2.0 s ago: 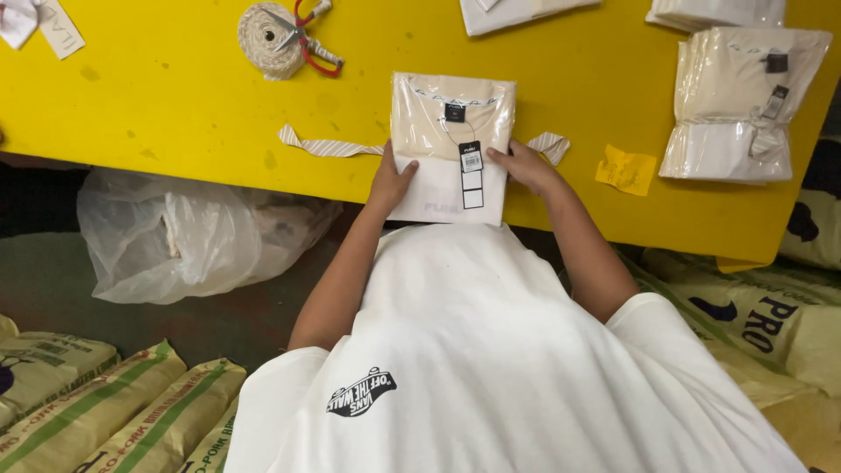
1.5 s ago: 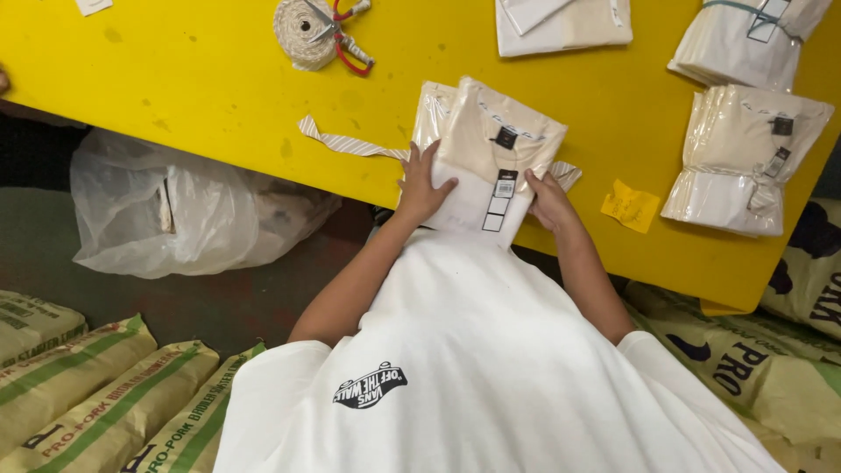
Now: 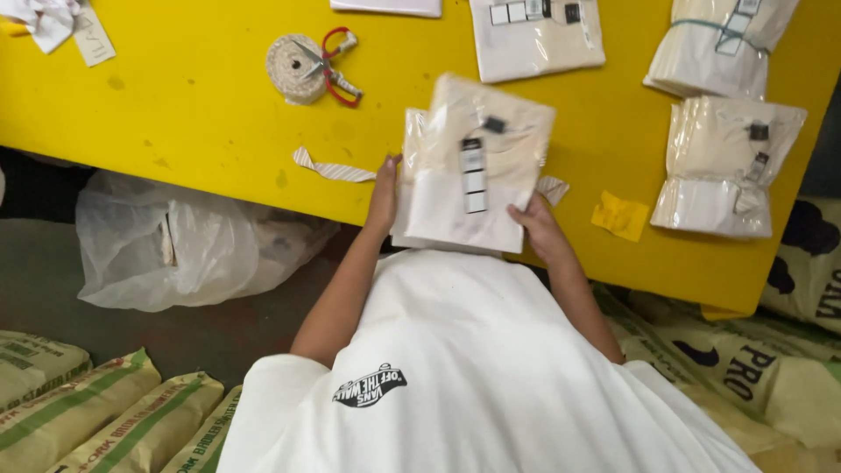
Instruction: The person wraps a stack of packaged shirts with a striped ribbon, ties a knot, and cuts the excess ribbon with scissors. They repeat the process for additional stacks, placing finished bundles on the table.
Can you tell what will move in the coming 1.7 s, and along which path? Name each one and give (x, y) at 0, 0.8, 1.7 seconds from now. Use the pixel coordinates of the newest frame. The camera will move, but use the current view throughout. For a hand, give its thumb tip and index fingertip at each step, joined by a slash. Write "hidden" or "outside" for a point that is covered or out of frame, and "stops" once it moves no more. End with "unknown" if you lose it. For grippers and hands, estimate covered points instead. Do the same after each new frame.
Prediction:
cream and white shirt in a clear bag: (476, 164) (460, 184) (443, 192)
left hand: (391, 157)/(397, 156) (426, 181)/(408, 174) (457, 218)/(456, 183)
right hand: (508, 202)/(516, 177) (516, 160)/(536, 135) (489, 235)/(482, 228)

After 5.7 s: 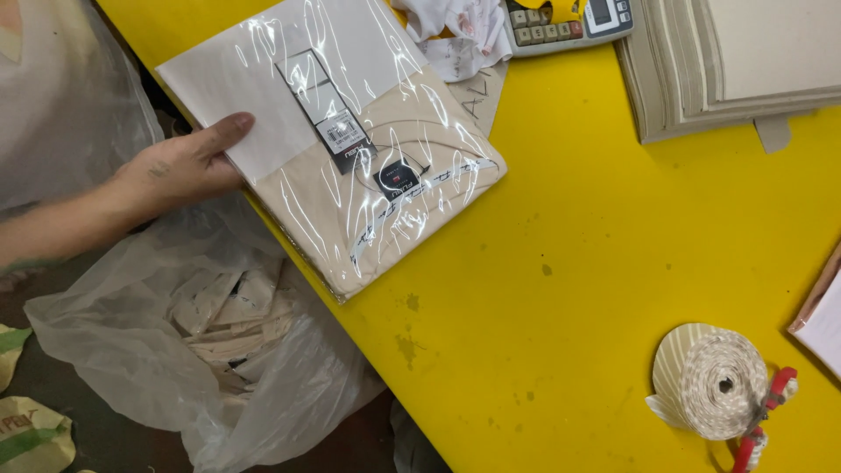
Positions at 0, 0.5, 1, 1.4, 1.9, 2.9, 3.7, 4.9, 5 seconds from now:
left hand: (221, 102)/(269, 120) (227, 124)/(281, 141) outside outside outside outside outside outside outside

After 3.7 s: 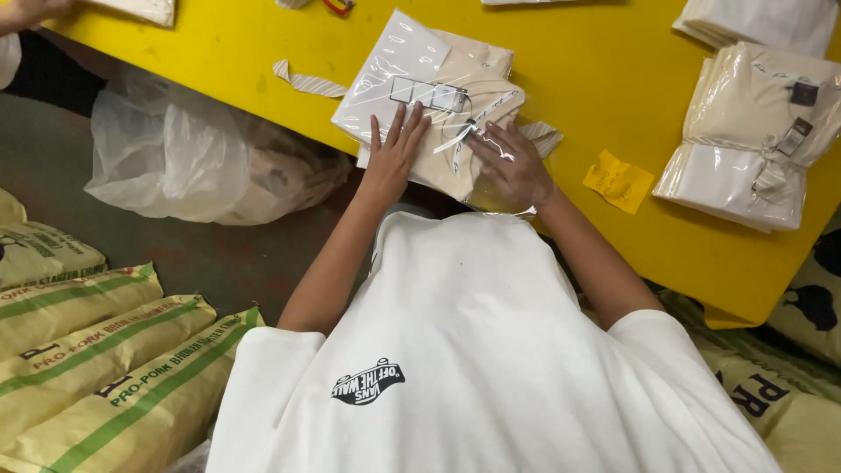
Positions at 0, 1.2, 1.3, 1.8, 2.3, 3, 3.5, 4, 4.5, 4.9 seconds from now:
cream and white shirt in a clear bag: (427, 108) (426, 110) (425, 109) (429, 107) (431, 101) (483, 57) (433, 95) stops
left hand: (398, 155)/(429, 117) (404, 156)/(449, 119) (403, 156)/(448, 120) (405, 160)/(430, 127) (408, 160)/(411, 135) (405, 136)/(399, 106) (392, 172)/(410, 150) (398, 205)/(408, 183) (369, 138)/(381, 150) (375, 135)/(375, 136)
right hand: (478, 169)/(467, 143) (450, 155)/(445, 119) (462, 161)/(453, 125) (511, 149)/(514, 130) (431, 196)/(448, 151) (499, 48)/(500, 54) (487, 124)/(485, 107) (484, 183)/(465, 176) (497, 123)/(489, 137) (497, 122)/(491, 134)

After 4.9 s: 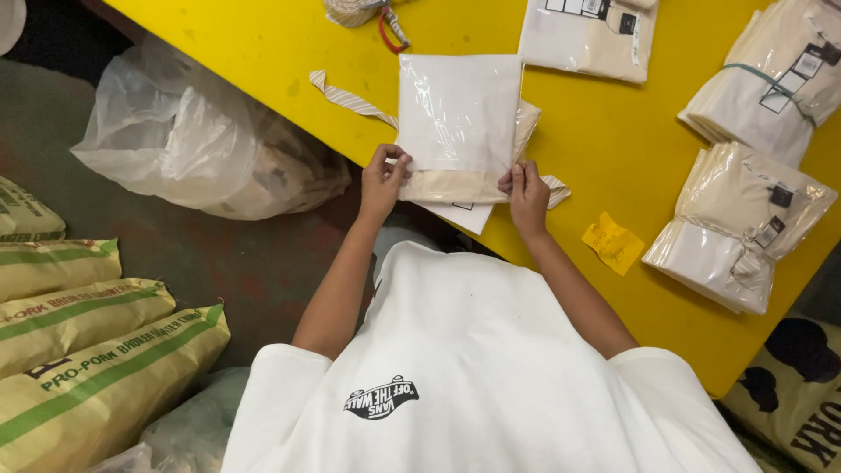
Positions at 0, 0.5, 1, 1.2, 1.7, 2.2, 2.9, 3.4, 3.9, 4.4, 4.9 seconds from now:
cream and white shirt in a clear bag: (457, 129) (459, 131) (462, 133) (460, 132) (501, 99) (469, 158) (464, 155) (460, 152) (455, 151) (439, 145) (443, 133)
stack of bagged cream and white shirts: (464, 152) (464, 152) (464, 152) (464, 152) (464, 152) (464, 152) (461, 162) (452, 155) (441, 149) (420, 142) (427, 130)
left hand: (403, 155)/(403, 156) (400, 148)/(404, 152) (408, 148)/(399, 149) (407, 149)/(394, 131) (409, 115)/(414, 99) (414, 153)/(407, 128) (425, 137)/(408, 128) (428, 118)/(404, 125) (426, 116)/(394, 108) (409, 108)/(383, 100) (408, 100)/(382, 97)
right hand: (520, 165)/(512, 175) (520, 161)/(511, 169) (510, 158)/(506, 169) (510, 159)/(518, 158) (550, 147)/(555, 137) (510, 186)/(531, 174) (495, 181)/(511, 174) (504, 168)/(508, 170) (522, 174)/(509, 175) (489, 173)/(496, 158) (495, 162)/(500, 149)

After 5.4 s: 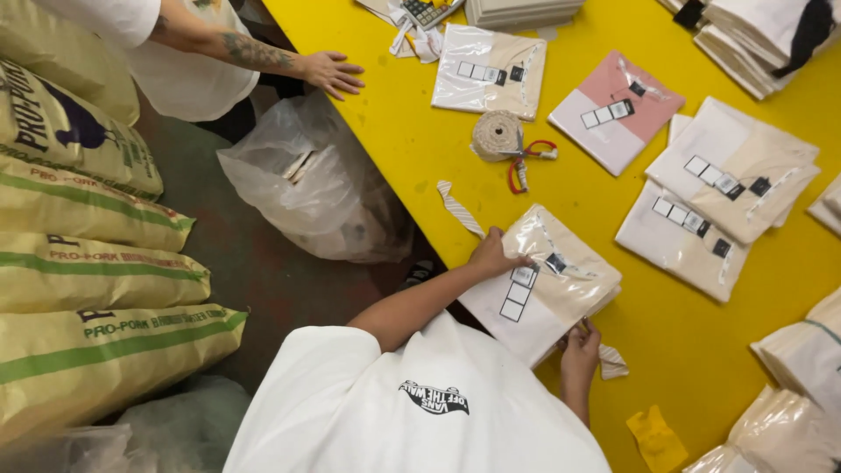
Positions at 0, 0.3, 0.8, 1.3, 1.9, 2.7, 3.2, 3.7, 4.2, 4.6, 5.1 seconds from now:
cream and white shirt in a clear bag: (536, 284) (537, 288) (527, 281) (541, 290) (535, 287) (529, 274) (517, 267) (518, 268) (536, 289) (533, 293) (538, 296)
left hand: (530, 261)/(502, 238) (530, 266)/(499, 247) (523, 261)/(500, 240) (524, 264)/(504, 245) (525, 261)/(500, 243) (514, 256)/(498, 242) (504, 249)/(494, 238) (510, 252)/(499, 240) (528, 261)/(508, 240) (532, 265)/(526, 245) (533, 253)/(513, 240)
right hand: (577, 329)/(587, 321) (576, 329)/(578, 320) (554, 329)/(564, 323) (571, 334)/(575, 327) (561, 331)/(568, 323) (550, 316)/(585, 325) (550, 314)/(592, 322) (553, 314)/(592, 316) (569, 330)/(585, 320) (588, 318)/(573, 309) (584, 295)/(580, 304)

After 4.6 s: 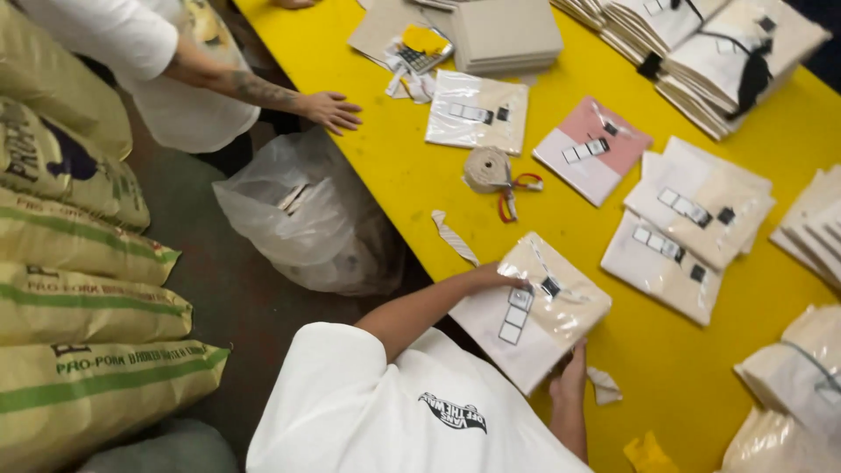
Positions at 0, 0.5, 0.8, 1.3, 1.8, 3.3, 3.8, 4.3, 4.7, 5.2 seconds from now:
cream and white shirt in a clear bag: (530, 311) (534, 314) (539, 302) (550, 289) (551, 284) (548, 298) (536, 300) (532, 308) (530, 305) (538, 305)
stack of bagged cream and white shirts: (530, 314) (534, 316) (539, 304) (549, 292) (551, 285) (547, 300) (536, 302) (532, 311) (529, 307) (537, 307)
left hand: (529, 283)/(521, 266) (529, 272)/(508, 262) (543, 258)/(511, 256) (544, 253)/(515, 248) (540, 253)/(515, 247) (471, 315)/(503, 271) (455, 319)/(457, 270) (455, 287)/(466, 303) (461, 283)/(457, 286) (487, 264)/(490, 257)
right hand: (583, 336)/(568, 328) (578, 313)/(575, 323) (581, 299)/(584, 329) (586, 300)/(586, 320) (591, 309)/(585, 321) (517, 367)/(572, 357) (540, 355)/(594, 330) (557, 236)/(560, 259) (589, 248)/(586, 261) (571, 358)/(577, 351)

